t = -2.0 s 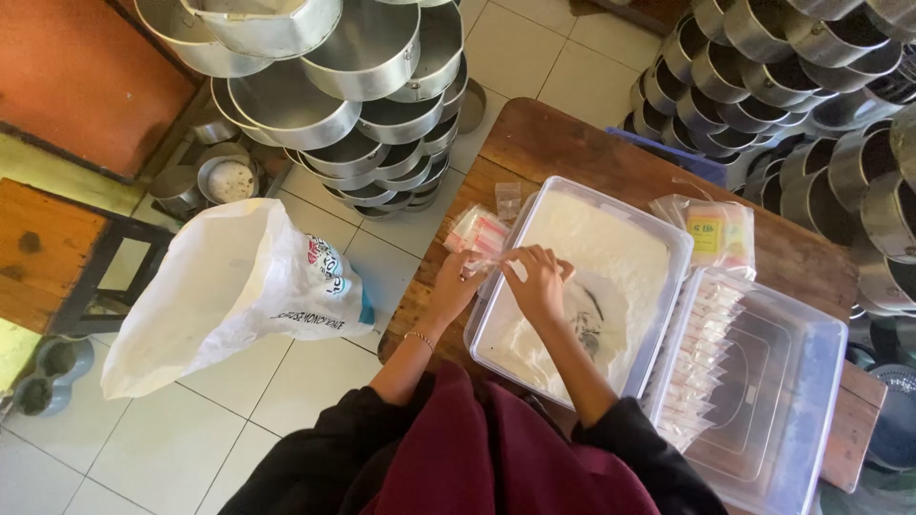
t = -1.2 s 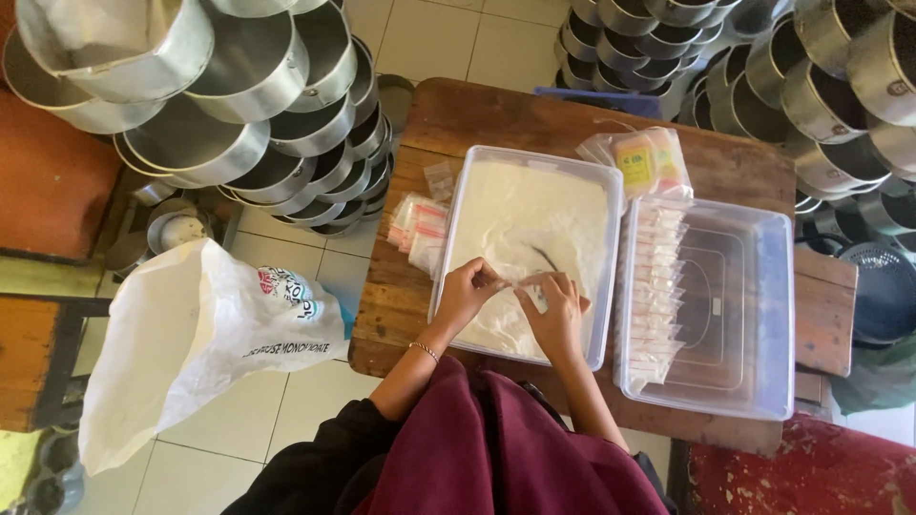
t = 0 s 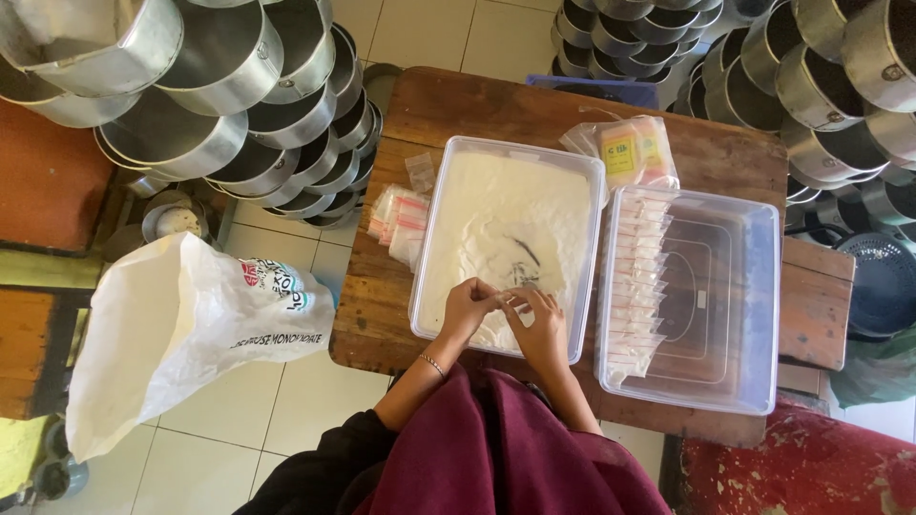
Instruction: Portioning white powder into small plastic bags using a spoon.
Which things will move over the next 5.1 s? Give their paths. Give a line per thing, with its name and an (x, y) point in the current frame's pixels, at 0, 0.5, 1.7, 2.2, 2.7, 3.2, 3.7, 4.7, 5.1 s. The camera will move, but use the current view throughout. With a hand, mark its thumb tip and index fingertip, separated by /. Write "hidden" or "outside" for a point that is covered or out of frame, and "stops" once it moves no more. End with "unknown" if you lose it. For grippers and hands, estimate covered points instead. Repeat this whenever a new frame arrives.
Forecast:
metal spoon: (527, 279) (527, 279) (527, 279) (527, 279) (527, 279) (527, 279) (542, 304) (502, 275) (502, 283)
small clear zip bag: (511, 300) (511, 304) (505, 303) (496, 305) (498, 302) (499, 309) (461, 289) (423, 274) (423, 272)
left hand: (504, 300)/(497, 298) (509, 301)/(505, 295) (499, 306)/(497, 300) (494, 301)/(493, 299) (492, 307)/(490, 302) (493, 307)/(494, 305) (471, 288)/(471, 285) (433, 272)/(429, 269) (429, 273)/(427, 268)
right hand: (502, 306)/(506, 294) (515, 307)/(512, 300) (512, 307)/(516, 280) (504, 313)/(499, 302) (509, 305)/(513, 306) (515, 308)/(514, 307) (562, 332)/(559, 330) (537, 271)/(516, 271) (551, 282)/(526, 283)

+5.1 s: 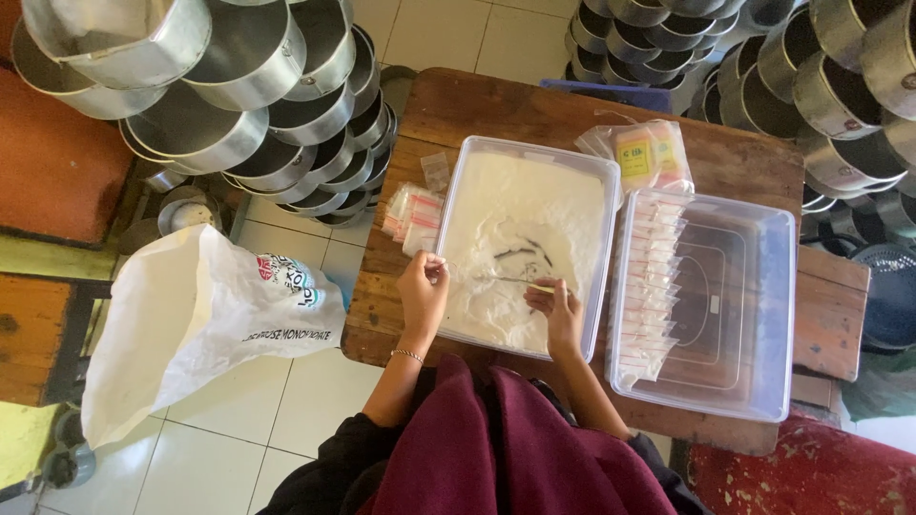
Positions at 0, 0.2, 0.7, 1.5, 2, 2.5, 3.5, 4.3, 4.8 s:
metal spoon: (515, 280) (517, 295) (536, 331) (549, 337) (551, 325) (540, 301) (514, 263) (522, 267) (525, 269)
small clear zip bag: (438, 267) (446, 268) (461, 275) (465, 287) (477, 296) (488, 293) (503, 269) (510, 269) (512, 270)
left hand: (444, 269)/(442, 263) (453, 270)/(449, 265) (468, 279)/(465, 272) (474, 291)/(469, 286) (484, 303)/(481, 296) (493, 297)/(491, 294) (512, 278)/(506, 275) (520, 278)/(516, 270) (524, 274)/(521, 266)
right hand: (565, 280)/(539, 281) (579, 295)/(553, 298) (589, 323)/(562, 329) (608, 332)/(580, 338) (618, 322)/(590, 327) (584, 286)/(563, 297) (527, 265)/(530, 270) (532, 263)/(538, 271) (536, 269)/(532, 272)

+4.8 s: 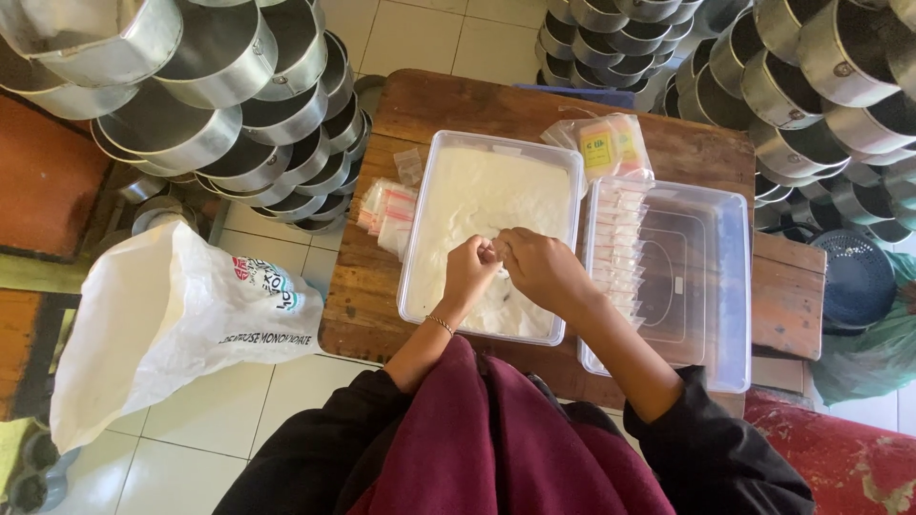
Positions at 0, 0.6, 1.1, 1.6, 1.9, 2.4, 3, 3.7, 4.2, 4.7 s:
metal spoon: (495, 246) (504, 257) (529, 247) (512, 302) (523, 308) (527, 321) (534, 321) (539, 315) (532, 269) (503, 258)
small clear zip bag: (488, 256) (488, 257) (462, 256) (447, 253) (451, 253) (457, 260) (459, 263) (465, 265) (477, 269) (488, 259)
left hand: (499, 259)/(496, 252) (498, 261)/(497, 256) (464, 254)/(465, 250) (447, 253)/(446, 246) (455, 254)/(452, 247) (463, 262)/(457, 257) (465, 265)/(458, 262) (472, 270)/(468, 266) (484, 273)/(480, 270) (489, 260)/(486, 260)
right hand: (505, 246)/(503, 250) (514, 254)/(517, 256) (574, 244)/(556, 244) (551, 294)/(534, 298) (576, 303)/(556, 306) (580, 313)/(559, 318) (589, 314)/(568, 319) (598, 306)/(578, 312) (591, 246)/(570, 261) (520, 235)/(516, 246)

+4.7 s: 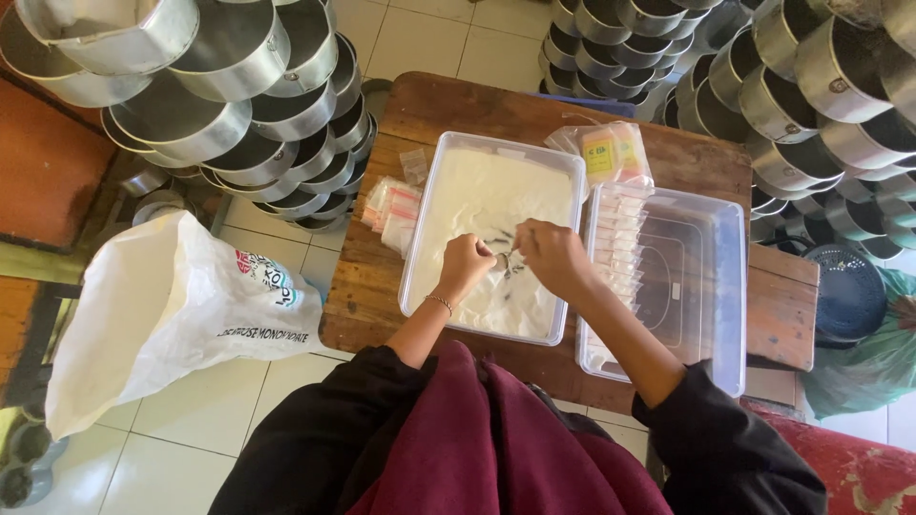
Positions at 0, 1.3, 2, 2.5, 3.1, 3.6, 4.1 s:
metal spoon: (508, 255) (524, 300) stops
small clear zip bag: (490, 259) (512, 266) (517, 269) (521, 282) (526, 286) (549, 305) (590, 332)
left hand: (491, 260)/(487, 260) (501, 253)/(493, 255) (519, 262)/(521, 259) (520, 270)/(521, 269) (530, 270)/(526, 272) (550, 284)/(543, 286) (586, 317)/(589, 312)
right hand: (525, 234)/(520, 245) (520, 280)/(529, 259) (529, 259)/(532, 257) (534, 267)/(531, 272) (535, 275)/(533, 277) (552, 310)/(561, 297) (605, 319)/(605, 323)

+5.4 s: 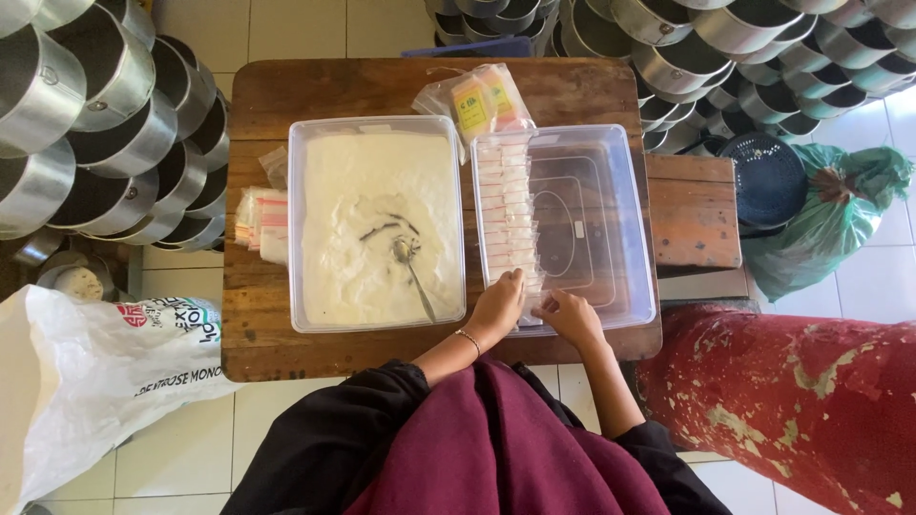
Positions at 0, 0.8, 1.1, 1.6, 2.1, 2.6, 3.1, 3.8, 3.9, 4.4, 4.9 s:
small clear zip bag: hidden hidden (269, 246) (275, 247) (264, 248) (245, 246) (354, 256) (385, 277) (386, 276) stops
left hand: (518, 294)/(519, 282) (345, 246)/(340, 245) (278, 263)/(275, 262) (296, 272)/(295, 270) (290, 261)/(291, 261) (254, 239)/(242, 234) (359, 255)/(349, 252) (388, 276)/(376, 280) (385, 279)/(375, 282) (390, 278)/(386, 265) (397, 277)/(397, 269)
right hand: (538, 315)/(547, 311) (408, 261)/(407, 253) (326, 266)/(327, 260) (289, 236)/(286, 232) (286, 245)/(282, 243) (281, 232)/(289, 226) (365, 261)/(372, 262) (394, 276)/(401, 276) (398, 273)/(404, 277) (397, 283)/(400, 280) (405, 276)/(410, 273)

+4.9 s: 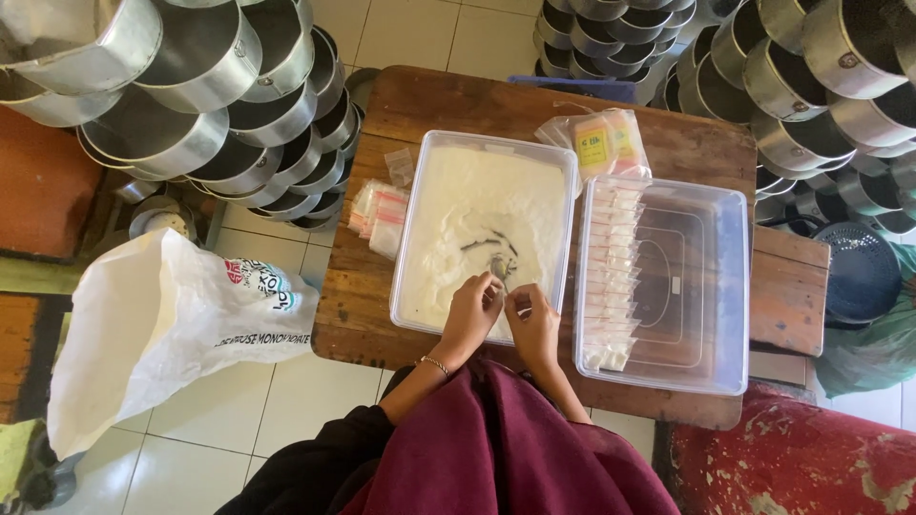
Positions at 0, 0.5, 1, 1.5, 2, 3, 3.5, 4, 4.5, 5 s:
metal spoon: (502, 279) (509, 295) (512, 261) (474, 247) (481, 281) (519, 328) (514, 315) (503, 281) (483, 268) (475, 266)
small clear zip bag: (499, 295) (444, 279) (416, 279) (395, 277) (395, 273) (438, 285) (441, 289) (449, 283) (460, 270) (469, 268)
left hand: (500, 296)/(501, 289) (451, 274)/(451, 274) (429, 279)/(428, 276) (406, 274)/(402, 272) (408, 272)/(404, 269) (449, 285)/(445, 284) (452, 293)/(447, 290) (460, 287)/(452, 286) (468, 271)/(460, 272) (478, 274)/(474, 270)
right hand: (508, 296)/(513, 295) (520, 330)/(520, 312) (540, 269)/(539, 260) (501, 239)/(486, 238) (516, 265)/(499, 271) (576, 324)/(552, 325) (573, 313)/(550, 314) (555, 269)/(534, 275) (510, 244)/(500, 255) (477, 248)/(487, 254)

